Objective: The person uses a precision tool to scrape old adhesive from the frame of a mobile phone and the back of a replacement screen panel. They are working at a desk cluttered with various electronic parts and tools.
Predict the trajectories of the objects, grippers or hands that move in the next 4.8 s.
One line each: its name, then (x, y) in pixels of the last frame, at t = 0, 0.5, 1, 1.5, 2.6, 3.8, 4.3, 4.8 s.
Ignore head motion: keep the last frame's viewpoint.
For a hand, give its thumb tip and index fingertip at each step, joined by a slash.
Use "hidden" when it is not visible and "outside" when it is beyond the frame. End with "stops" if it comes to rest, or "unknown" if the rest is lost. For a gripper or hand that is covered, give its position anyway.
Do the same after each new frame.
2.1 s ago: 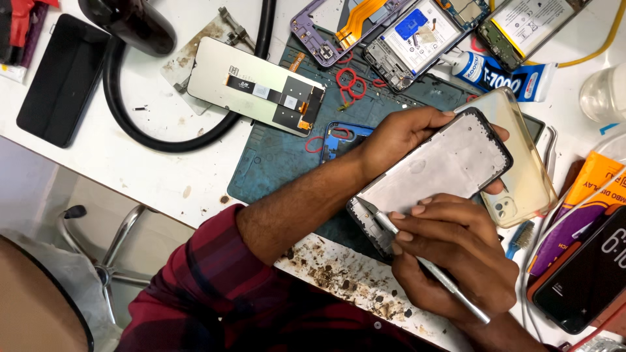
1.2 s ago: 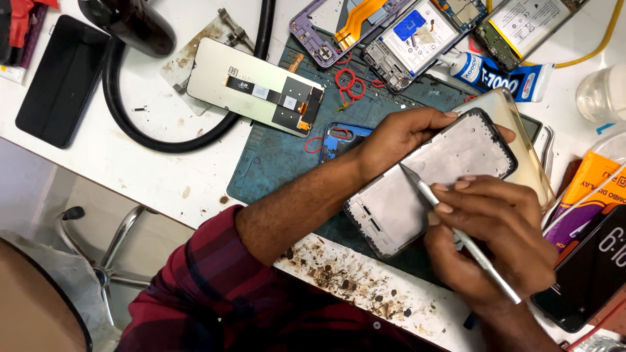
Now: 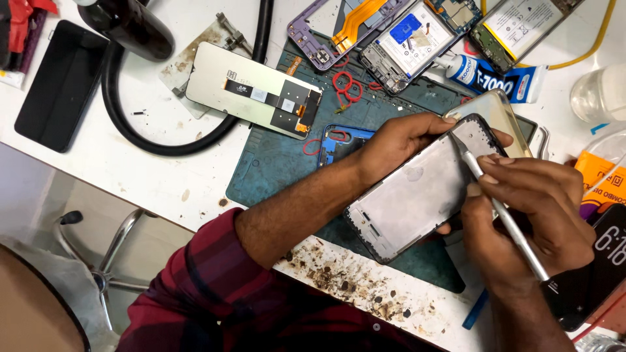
phone frame with gray metal plate: (426, 188) (429, 186) (431, 187) (424, 187) (382, 94) (419, 116) (415, 113) (421, 119)
silver precision knife: (500, 207) (467, 229) (490, 215) (482, 225) (476, 237) (415, 258) (422, 266) (566, 249)
left hand: (443, 124)/(492, 140) (445, 122)/(486, 142) (454, 120)/(501, 139) (451, 122)/(505, 139) (327, 31)/(397, 25) (369, 77)/(410, 61) (367, 78)/(406, 61) (344, 53)/(430, 48)
right hand: (476, 186)/(483, 189) (444, 206)/(450, 208) (459, 194)/(466, 195) (459, 197)/(468, 199) (431, 212)/(431, 221) (375, 225)/(409, 221) (393, 219)/(404, 218) (567, 207)/(551, 199)

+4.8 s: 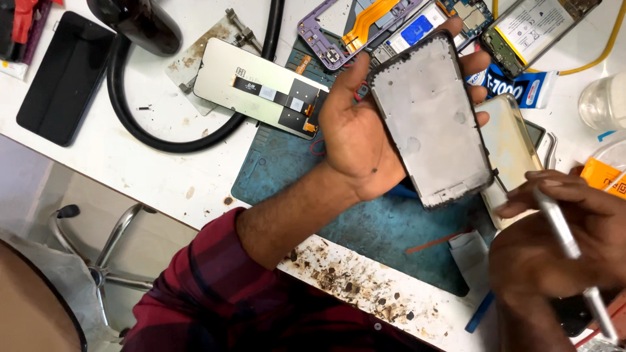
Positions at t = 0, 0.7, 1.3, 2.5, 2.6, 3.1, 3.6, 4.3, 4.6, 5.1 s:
phone frame with gray metal plate: (430, 121) (581, 106) (581, 115) (454, 127) (457, 131) (456, 130) (461, 123) (462, 128) stops
silver precision knife: (573, 254) (601, 201) (618, 261) (452, 256) (447, 259) (444, 260) (450, 251) (446, 258) (442, 260) (447, 259)
left hand: (354, 53)/(441, 50) (467, 114)/(495, 67) (413, 84)/(521, 129) (445, 113)/(490, 90) (446, 126)/(493, 90) (451, 133)/(498, 82) (458, 137)/(495, 84) (460, 146)/(493, 92) (464, 145)/(495, 92) (466, 149)/(496, 91)
right hand: (575, 212)/(558, 204) (572, 176)/(584, 174) (587, 179)/(584, 164) (419, 236)/(432, 223) (413, 238)/(424, 224) (412, 239)/(427, 231) (420, 239)/(435, 226) (412, 238)/(430, 233) (407, 232)/(426, 229) (410, 237)/(428, 232)

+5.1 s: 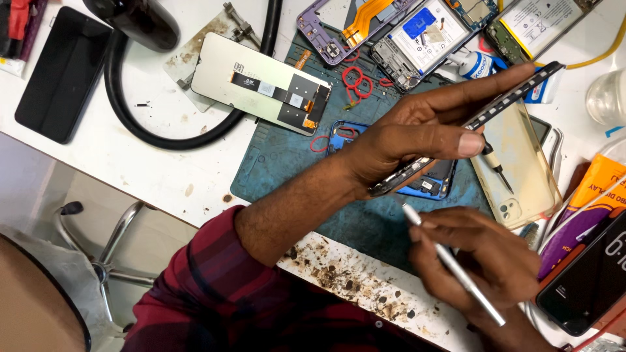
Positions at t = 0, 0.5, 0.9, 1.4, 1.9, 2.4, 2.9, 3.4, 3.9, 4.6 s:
silver precision knife: (448, 260) (450, 257) (488, 232) (447, 244) (451, 243) (439, 253) (440, 260) (439, 257) (440, 258) (460, 243)
left hand: (469, 148)/(501, 86) (468, 148)/(501, 89) (459, 151)/(500, 94) (457, 146)/(502, 88) (454, 146)/(506, 78) (450, 145)/(499, 85) (453, 141)/(496, 78) (458, 149)/(496, 87) stops
right hand: (411, 237)/(429, 232) (419, 233)/(433, 226) (457, 211)/(468, 206) (424, 214)/(443, 218) (426, 214)/(441, 213) (409, 221)/(425, 224) (407, 230)/(427, 228) (404, 233)/(425, 230) (408, 232)/(430, 228) (431, 216)/(449, 215)

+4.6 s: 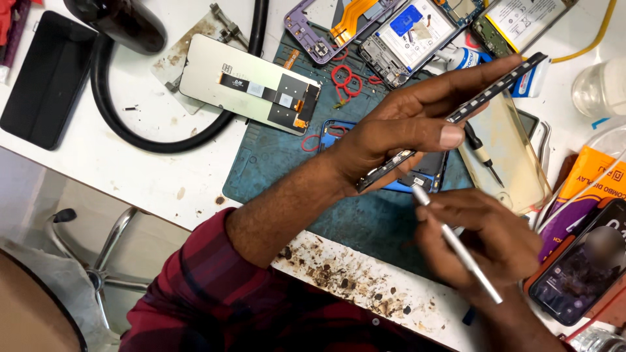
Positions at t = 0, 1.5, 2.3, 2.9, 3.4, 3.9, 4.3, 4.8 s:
phone frame with gray metal plate: (451, 121) (451, 124) (444, 126) (446, 127) (446, 129) (443, 169) (437, 126) (396, 129)
silver precision knife: (452, 238) (486, 219) (475, 223) (478, 221) (502, 209) (552, 193) (555, 190) (489, 209)
left hand: (448, 145)/(486, 79) (442, 150)/(485, 89) (438, 151)/(489, 86) (438, 155)/(490, 87) (437, 157)/(491, 87) (471, 189)/(488, 88) (349, 43)/(468, 44) (308, 46)/(425, 43)
right hand: (423, 211)/(441, 210) (454, 191)/(466, 187) (448, 192)/(462, 184) (450, 191)/(463, 186) (467, 189)/(481, 181) (506, 163)/(543, 166) (502, 160)/(533, 157) (435, 195)/(464, 178)

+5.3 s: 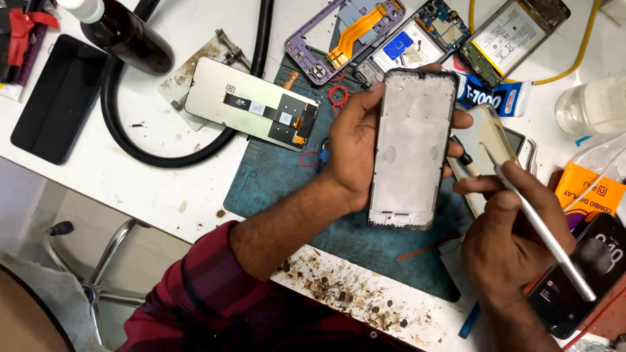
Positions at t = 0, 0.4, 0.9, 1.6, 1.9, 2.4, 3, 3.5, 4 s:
phone frame with gray metal plate: (412, 149) (422, 178) (427, 180) (437, 185) stops
silver precision knife: (538, 223) (449, 258) (432, 250) (430, 254) (429, 253) (431, 256) (439, 252) (466, 236) (459, 235)
left hand: (375, 82)/(442, 89) (421, 108)/(472, 120) (430, 129)/(467, 118) (438, 140)/(479, 130) (435, 141)/(478, 132) (434, 144)/(481, 135) (432, 146)/(478, 132) (432, 146)/(476, 129) (431, 142)/(481, 120)
right hand: (505, 193)/(510, 169) (408, 229)/(410, 226) (398, 224)/(406, 215) (394, 241)/(403, 230) (394, 238)/(402, 230) (394, 245)/(404, 231) (403, 232)/(414, 219) (432, 205)/(442, 200) (433, 204)/(448, 196)

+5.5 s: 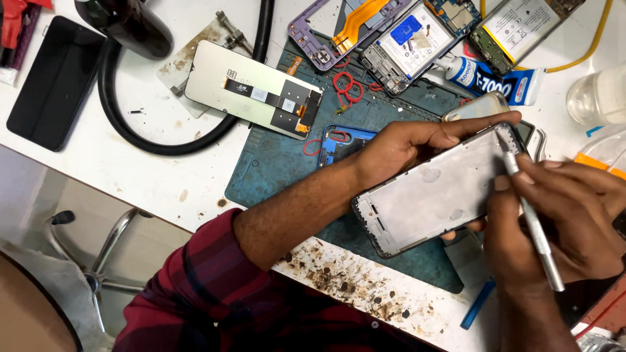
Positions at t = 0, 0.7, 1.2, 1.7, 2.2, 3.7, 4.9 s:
phone frame with gray metal plate: (440, 190) (445, 187) (443, 186) (446, 186) (445, 186) (444, 185) (443, 176)
silver precision knife: (530, 213) (478, 231) (457, 240) (469, 241) (465, 243) (464, 242) (470, 227)
left hand: (449, 143)/(513, 123) (447, 142)/(505, 125) (440, 140)/(498, 123) (449, 141)/(505, 122) (448, 140)/(500, 123) (444, 140)/(497, 117) (441, 129)/(492, 97)
right hand: (508, 188)/(512, 187) (452, 205)/(464, 199) (425, 214)/(437, 211) (441, 204)/(457, 207) (434, 212)/(445, 212) (436, 211)/(450, 212) (448, 198)/(465, 195)

